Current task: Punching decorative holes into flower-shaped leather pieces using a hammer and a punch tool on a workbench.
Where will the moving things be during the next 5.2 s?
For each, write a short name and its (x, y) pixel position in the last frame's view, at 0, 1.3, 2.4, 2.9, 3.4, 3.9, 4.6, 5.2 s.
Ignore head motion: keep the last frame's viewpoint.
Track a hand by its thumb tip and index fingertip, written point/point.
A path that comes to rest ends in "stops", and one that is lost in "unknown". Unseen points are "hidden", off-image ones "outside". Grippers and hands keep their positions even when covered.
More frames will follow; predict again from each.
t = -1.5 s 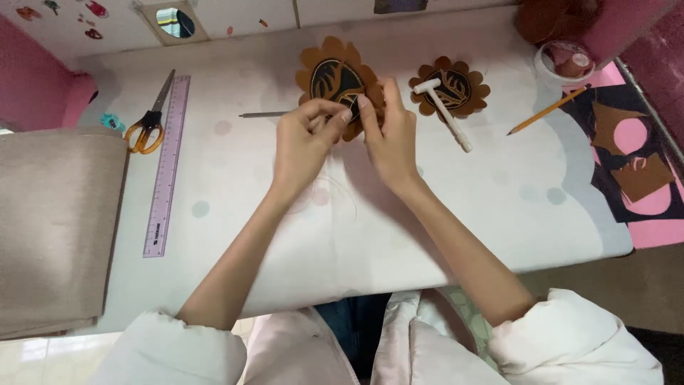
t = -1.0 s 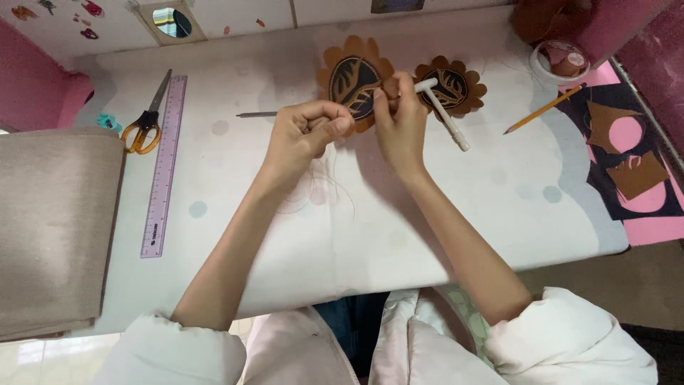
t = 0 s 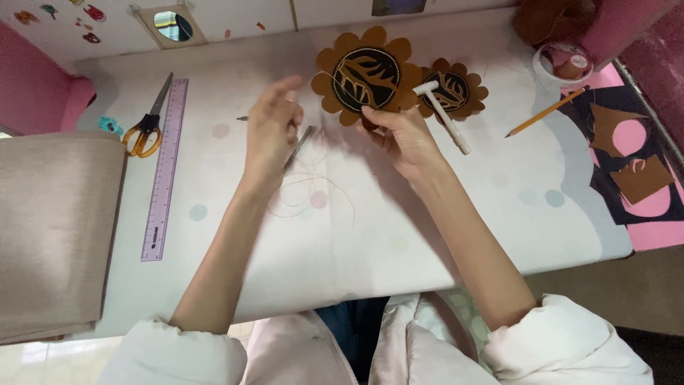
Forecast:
brown leather flower with black center: (366, 78) (374, 80) (361, 82) (359, 80) (361, 82) (362, 83) (361, 85) (356, 92)
left hand: (288, 106)/(301, 83) (301, 109)/(321, 112) (300, 109)/(324, 93) (327, 113)/(326, 114) (323, 114)/(331, 111) (321, 117)/(332, 114) (321, 118)/(332, 114) (324, 128)/(331, 128)
right hand: (360, 110)/(366, 98) (368, 105)/(380, 108) (358, 110)/(363, 112) (347, 110)/(357, 103) (341, 117)/(354, 103) (343, 115)/(354, 98) (343, 118)/(353, 99) (348, 122)/(351, 110)

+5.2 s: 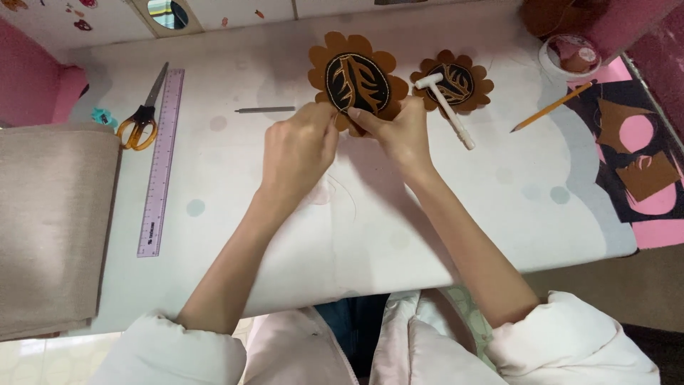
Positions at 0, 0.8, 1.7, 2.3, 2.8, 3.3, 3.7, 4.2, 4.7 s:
brown leather flower with black center: (357, 83) (349, 88) (363, 70) (351, 88) (387, 59) (358, 68) (358, 73) (382, 60) (386, 53)
left hand: (324, 120)/(331, 121) (334, 118)/(328, 122) (300, 98)/(316, 106) (322, 111)/(324, 108) (147, 108)/(129, 113) (287, 86)/(302, 78) (328, 110)/(331, 106) (193, 75)/(193, 79) (131, 72)/(137, 80)
right hand: (349, 115)/(352, 102) (349, 112)/(352, 114) (343, 103)/(347, 97) (336, 111)/(336, 99) (377, 101)/(373, 72) (354, 100)/(353, 99) (347, 101)/(353, 107) (368, 86)/(368, 91) (375, 87)/(373, 90)

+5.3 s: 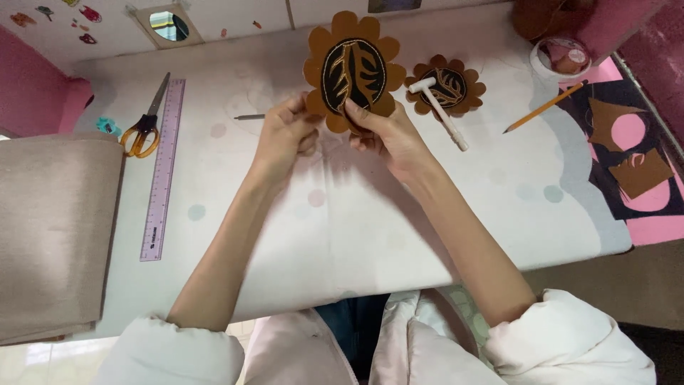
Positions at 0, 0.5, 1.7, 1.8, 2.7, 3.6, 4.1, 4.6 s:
sewing needle with thread: hidden hidden (317, 101) (325, 101) (339, 105) hidden hidden hidden
left hand: (321, 115)/(322, 113) (274, 93)/(267, 104) (309, 105)/(325, 91) (319, 110)/(334, 92) (327, 109)/(348, 97) (322, 111)/(339, 107) (330, 112)/(342, 106) (332, 112)/(348, 106)
right hand: (343, 100)/(351, 108) (349, 93)/(354, 99) (347, 94)/(365, 98) (348, 97)/(363, 98) (358, 96)/(355, 108) (350, 94)/(370, 102) (358, 103)/(354, 109) (367, 107)/(351, 110)

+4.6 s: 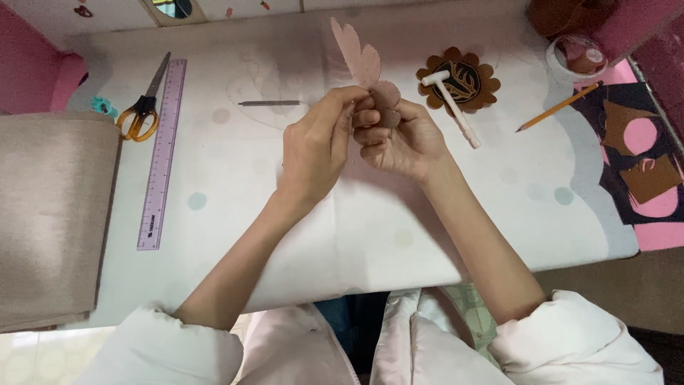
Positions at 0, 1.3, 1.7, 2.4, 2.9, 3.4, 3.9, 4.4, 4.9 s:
brown leather flower with black center: (367, 75) (375, 64) (375, 65) (370, 73) (370, 67) (373, 66) (371, 67) (376, 63) (366, 69)
left hand: (348, 104)/(365, 97) (339, 96)/(357, 91) (350, 99)/(370, 92) (355, 107)/(371, 101) (345, 102)/(364, 101) (332, 103)/(346, 105) (326, 104)/(345, 97) (337, 107)/(351, 92) (329, 102)/(342, 96)
right hand: (380, 100)/(364, 102) (356, 94)/(360, 103) (384, 89)/(371, 95) (383, 95)/(365, 102) (380, 97)/(367, 110) (357, 97)/(358, 112) (353, 100)/(358, 102) (356, 96)/(362, 101) (347, 100)/(353, 105)

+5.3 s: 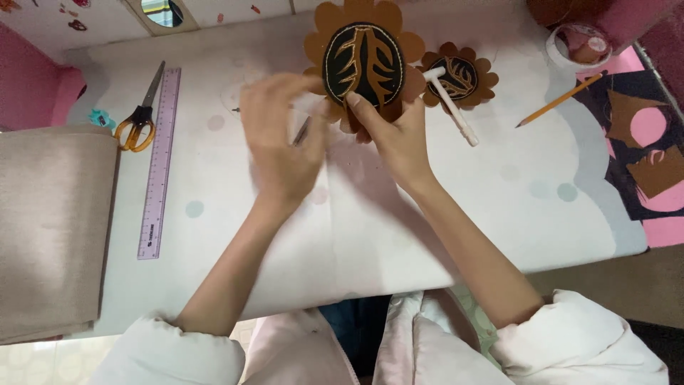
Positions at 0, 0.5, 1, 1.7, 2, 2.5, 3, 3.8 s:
brown leather flower with black center: (363, 66) (340, 90) (425, 34) (402, 48) (353, 77) (359, 75) (445, 37) (401, 60)
sewing needle with thread: hidden hidden hidden hidden (340, 100) (331, 106) (169, 61) hidden
left hand: (322, 100)/(316, 84) (335, 117)/(350, 128) (222, 90)/(231, 64) (236, 68)/(238, 61) (342, 101)/(341, 105) (328, 114)/(336, 111) (180, 56)/(179, 68) (81, 55)/(86, 29)
right hand: (350, 92)/(361, 92) (341, 119)/(353, 126) (424, 64)/(434, 54) (385, 68)/(398, 99) (345, 101)/(350, 102) (356, 101)/(363, 98) (435, 59)/(439, 78) (405, 81)/(426, 102)

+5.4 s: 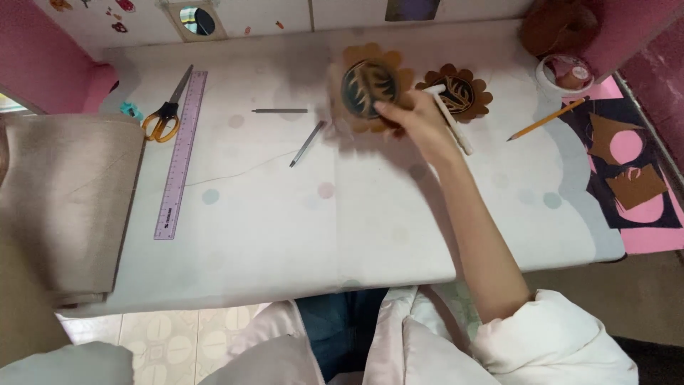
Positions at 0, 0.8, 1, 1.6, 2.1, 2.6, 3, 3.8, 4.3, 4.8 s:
brown leather flower with black center: (370, 89) (373, 110) (366, 130) (366, 131) (366, 131) (356, 137) (342, 163) (348, 168) stops
small white hammer: (450, 118) (450, 118) (450, 118) (447, 114) (421, 104) (395, 103) (367, 116) (372, 137) (378, 138) (378, 138)
metal punch tool: (307, 143) (307, 143) (307, 143) (291, 155) (313, 121) (335, 96) stops
metal punch tool: (279, 110) (279, 110) (279, 110) (279, 110) (279, 110) (291, 114) (269, 86) (341, 140) (347, 143) (350, 144)
left hand: (61, 70)/(75, 53) (316, 128)/(324, 136) (253, 119)/(251, 93) (291, 184)/(279, 165) (288, 135)/(298, 135) (286, 117)/(276, 115) (261, 91)/(265, 104) (345, 140)/(347, 139) (347, 149)/(348, 146) (351, 151)/(348, 149)
right hand: (375, 107)/(382, 107) (369, 123)/(378, 111) (353, 141)/(385, 119) (440, 114)/(459, 109) (405, 109)/(412, 123) (380, 133)/(393, 120) (346, 144)/(367, 130) (359, 183)/(373, 158) (366, 172)/(378, 156) (361, 176)/(377, 159)

